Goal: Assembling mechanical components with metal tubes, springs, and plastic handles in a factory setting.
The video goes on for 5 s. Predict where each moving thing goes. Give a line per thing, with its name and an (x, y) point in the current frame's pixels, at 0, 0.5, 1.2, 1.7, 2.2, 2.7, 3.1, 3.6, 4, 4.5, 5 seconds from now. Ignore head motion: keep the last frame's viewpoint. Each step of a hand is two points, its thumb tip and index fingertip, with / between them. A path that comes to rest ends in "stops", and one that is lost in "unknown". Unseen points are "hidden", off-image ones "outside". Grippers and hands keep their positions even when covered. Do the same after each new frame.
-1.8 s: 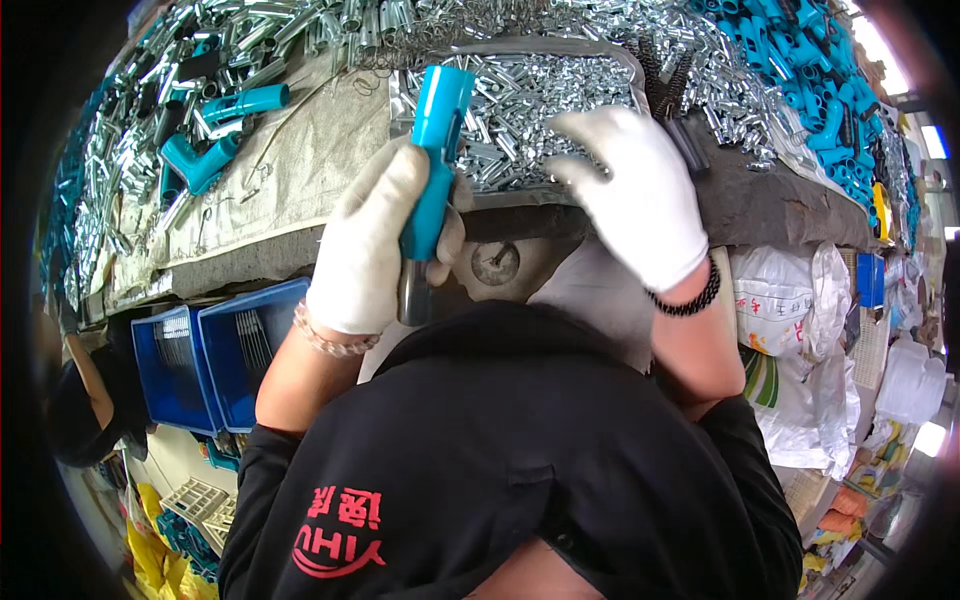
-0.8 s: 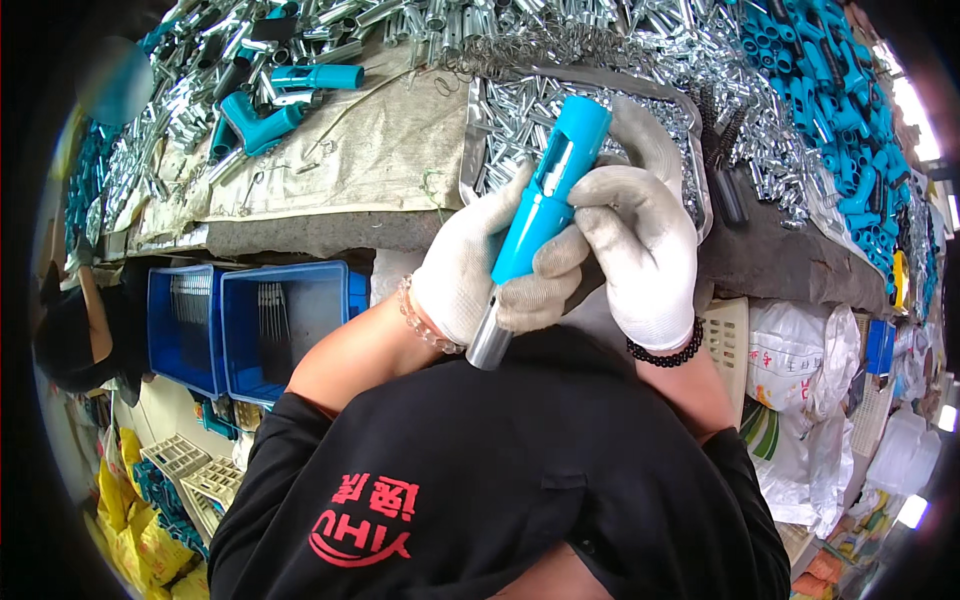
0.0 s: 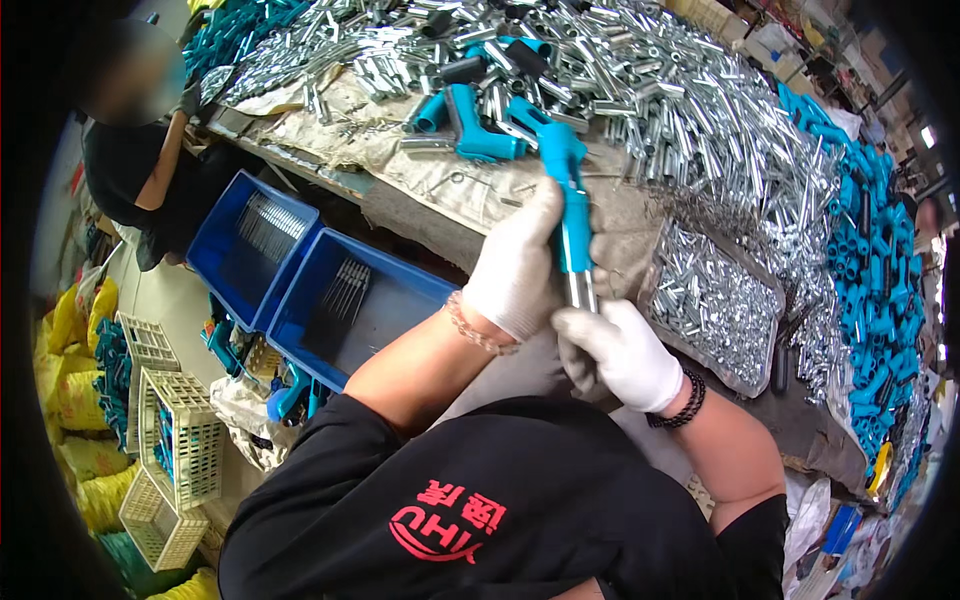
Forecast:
teal barrel housing with metal tube: (573, 222) (461, 257) (673, 358) (691, 399) (701, 386) (702, 366) (694, 370) (659, 305) (619, 345) (570, 436) (612, 378)
black ribbed grip sleeve: (525, 57) (655, 145) (815, 357) (766, 412) (747, 376) (742, 368) (732, 375) (683, 298) (669, 341) (635, 446) (667, 384)
dark narrow spring: hidden hidden hidden hidden hidden hidden (754, 385) (703, 288) (703, 332) hidden hidden
teal pistol-grip handle: hidden hidden hidden hidden hidden hidden hidden hidden (788, 347) (729, 438) (758, 396)
left hand: (541, 178)/(588, 200) (425, 217)/(468, 238) (699, 345)/(665, 369) (717, 412)/(691, 403) (738, 386)/(706, 377) (722, 396)/(714, 354) (706, 407)/(722, 350) (693, 327)/(662, 282) (654, 391)/(649, 308) (627, 441)/(611, 457) (641, 419)/(659, 356)
right hand: (559, 316)/(565, 358) (513, 72)/(525, 43) (798, 360)/(803, 309) (730, 411)/(753, 375) (816, 299)/(828, 298) (797, 380)/(800, 366) (778, 377)/(777, 362) (883, 241)/(895, 235) (788, 354)/(781, 322) (732, 445)/(723, 445) (766, 422)/(773, 368)

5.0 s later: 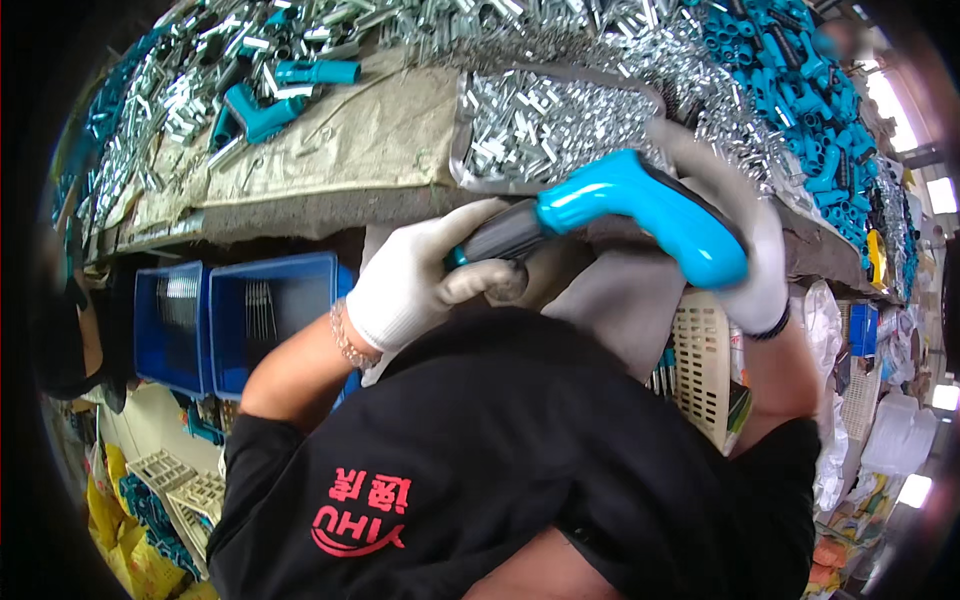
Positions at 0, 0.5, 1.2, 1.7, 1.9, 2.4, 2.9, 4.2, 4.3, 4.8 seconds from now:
teal barrel housing with metal tube: (454, 259) (480, 267) (483, 252) (441, 249) (419, 248) (420, 198) (414, 250) (435, 243) (435, 244) (452, 251)
black ribbed grip sleeve: (502, 235) (518, 267) (512, 249) (429, 228) (383, 218) (327, 218) (315, 257) (337, 242) (339, 243) (354, 247)
teal pistol-grip handle: (645, 202) (624, 265) (605, 238) (539, 153) (295, 65) (268, 232) (243, 249) (273, 234) (275, 235) (287, 236)
threaded metal nozzle: hidden hidden hidden hidden hidden (702, 134) (543, 246) (570, 245) (565, 247) (575, 259)
left hand: (512, 290)/(503, 212) (519, 317)/(521, 247) (509, 296)/(520, 247) (516, 272)/(507, 236) (439, 247)/(421, 239) (397, 187)/(428, 171) (413, 254)/(438, 211) (431, 240)/(451, 209) (437, 241)/(456, 211) (456, 241)/(471, 215)
right hand: (669, 230)/(648, 161) (727, 235)/(703, 187) (733, 264)/(685, 216) (704, 279)/(709, 245) (739, 125)/(740, 100) (713, 147)/(704, 128) (538, 240)/(536, 211) (567, 242)/(571, 199) (560, 250)/(567, 232) (557, 281)/(568, 238)

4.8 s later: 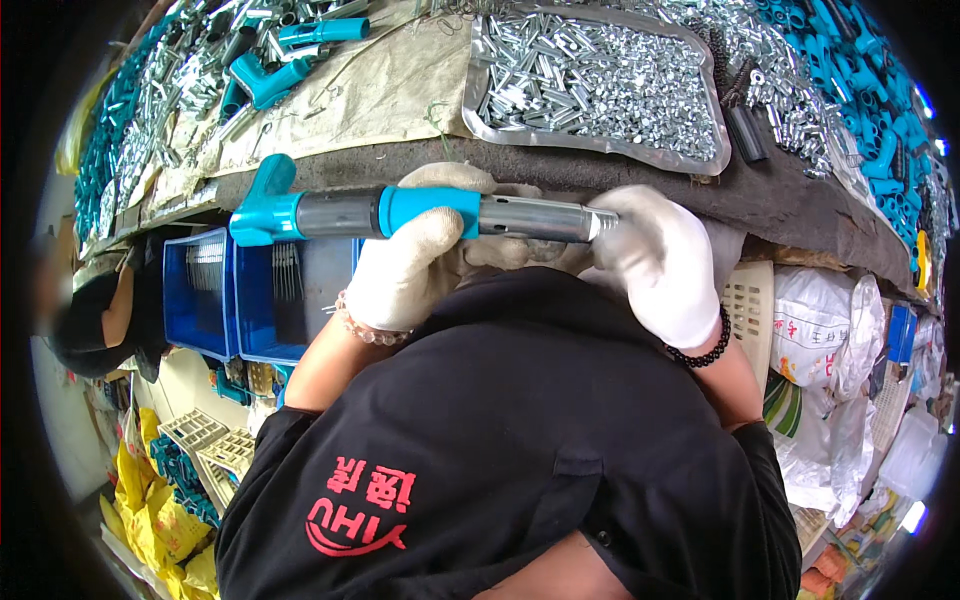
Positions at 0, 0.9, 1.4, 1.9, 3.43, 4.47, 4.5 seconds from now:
teal barrel housing with metal tube: (454, 213) (546, 222) (565, 225) (560, 219) hidden hidden hidden
black ribbed grip sleeve: (341, 213) (574, 270) (582, 217) (577, 213) hidden hidden hidden
teal pistol-grip handle: (266, 207) (618, 305) (619, 216) (614, 213) hidden hidden hidden
left hand: (451, 202)/(482, 171) (550, 267)/(560, 256) (536, 227)/(548, 215) (538, 239)/(551, 230) (568, 251)/(572, 242) (567, 254)/(580, 234) (572, 256)/(584, 236)
right hand: (582, 250)/(598, 200) (646, 314)/(641, 275) (621, 224)/(637, 209) (616, 222)/(628, 199) (558, 248)/(562, 249) (564, 233)/(566, 237) (564, 240)/(567, 243)

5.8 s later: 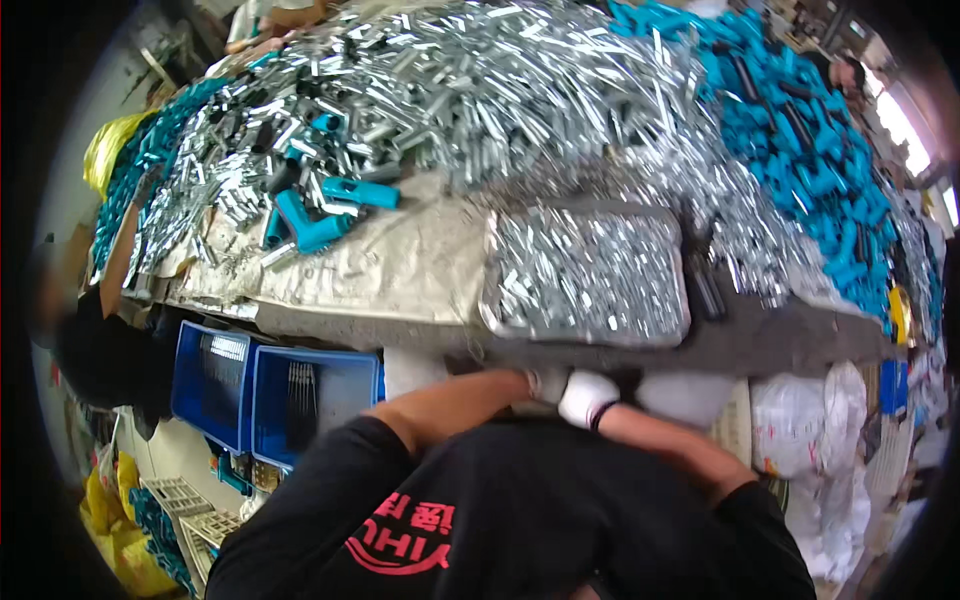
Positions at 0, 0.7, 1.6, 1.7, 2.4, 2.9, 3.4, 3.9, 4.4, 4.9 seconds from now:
teal barrel housing with metal tube: hidden hidden hidden hidden (555, 402) (582, 410) (560, 369) (556, 370) (551, 369) (558, 374)
black ribbed grip sleeve: hidden hidden hidden hidden (576, 405) (622, 426) (589, 371) hidden hidden hidden
teal pistol-grip handle: hidden hidden hidden hidden (627, 414) (680, 453) (639, 379) (620, 372) (609, 374) (599, 376)
left hand: (566, 397)/(571, 375) (590, 409)/(592, 397) (572, 385)/(576, 370) (590, 387)/(594, 373) (541, 414)/(554, 391) (572, 410)/(598, 385) unknown
right hand: (563, 400)/(568, 400) (570, 417)/(575, 420) (562, 398)/(567, 395) (567, 380)/(571, 377) (640, 455)/(654, 435) (675, 480)/(677, 466) (640, 408)/(657, 363) (609, 375)/(618, 363) (604, 377)/(606, 356) (594, 396)/(605, 387)

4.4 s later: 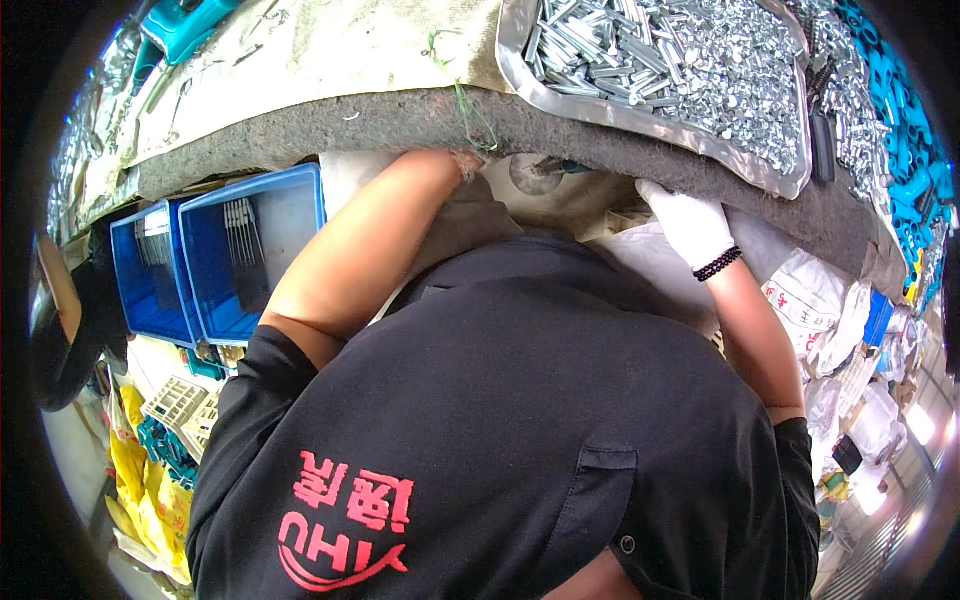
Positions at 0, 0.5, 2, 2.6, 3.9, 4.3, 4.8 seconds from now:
teal pistol-grip handle: (649, 188) (634, 186) hidden (628, 236) hidden hidden hidden
left hand: (540, 186)/(551, 171) (529, 202)/(542, 189) (593, 202)/(599, 184) (573, 226)/(590, 200) (685, 247)/(665, 184) (630, 303)/(625, 253) (471, 175)/(476, 111)
right hand: (641, 190)/(646, 162) (626, 212)/(638, 201) (577, 211)/(578, 211) (652, 279)/(661, 262) (638, 344)/(639, 342) (761, 320)/(766, 311) unknown

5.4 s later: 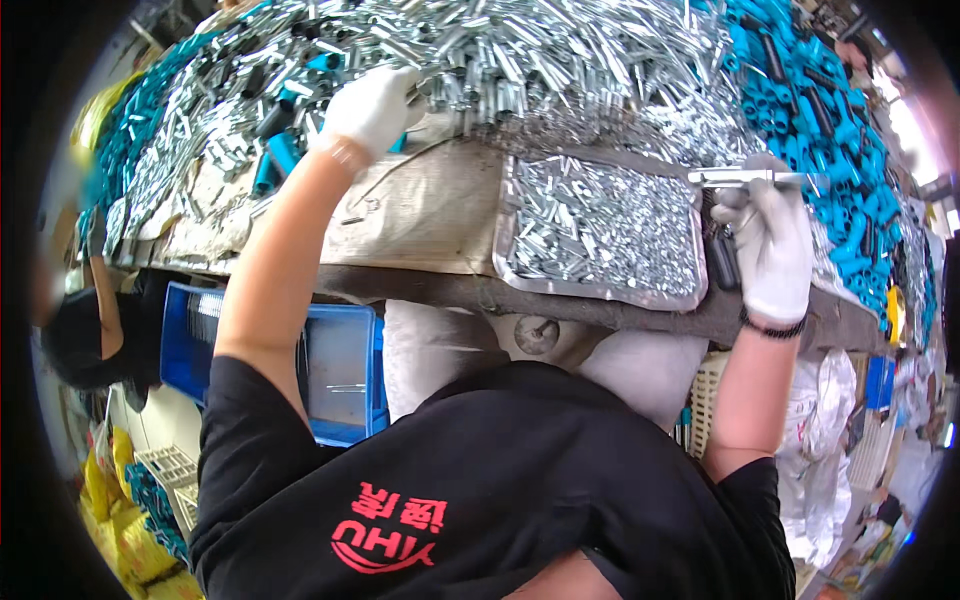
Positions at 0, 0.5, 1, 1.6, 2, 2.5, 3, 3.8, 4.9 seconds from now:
metal piston rod: (750, 178) (616, 292) (475, 201) (443, 236) hidden hidden hidden hidden hidden
slotted metal tube: hidden (570, 307) (461, 237) (412, 197) (419, 254) (391, 350) (381, 385) (364, 327) (529, 353)
wide wire coil spring: hidden hidden hidden hidden hidden (468, 317) (386, 381) (365, 333) (506, 364)
left hand: (421, 104)/(414, 90) (562, 340)/(561, 285) (478, 269)/(454, 230) (425, 217)/(411, 200) (405, 272)/(397, 247) (384, 370)/(375, 350) (369, 407)/(371, 356) (379, 341)/(375, 342) (496, 382)/(506, 346)
right hand: (763, 179)/(751, 161) (617, 299)/(620, 254) (587, 85)/(582, 75) (725, 131)/(724, 111) (685, 227)/(681, 202) (497, 301)/(490, 284) (405, 382)/(398, 352) (504, 360)/(494, 343) (683, 348)/(685, 351)

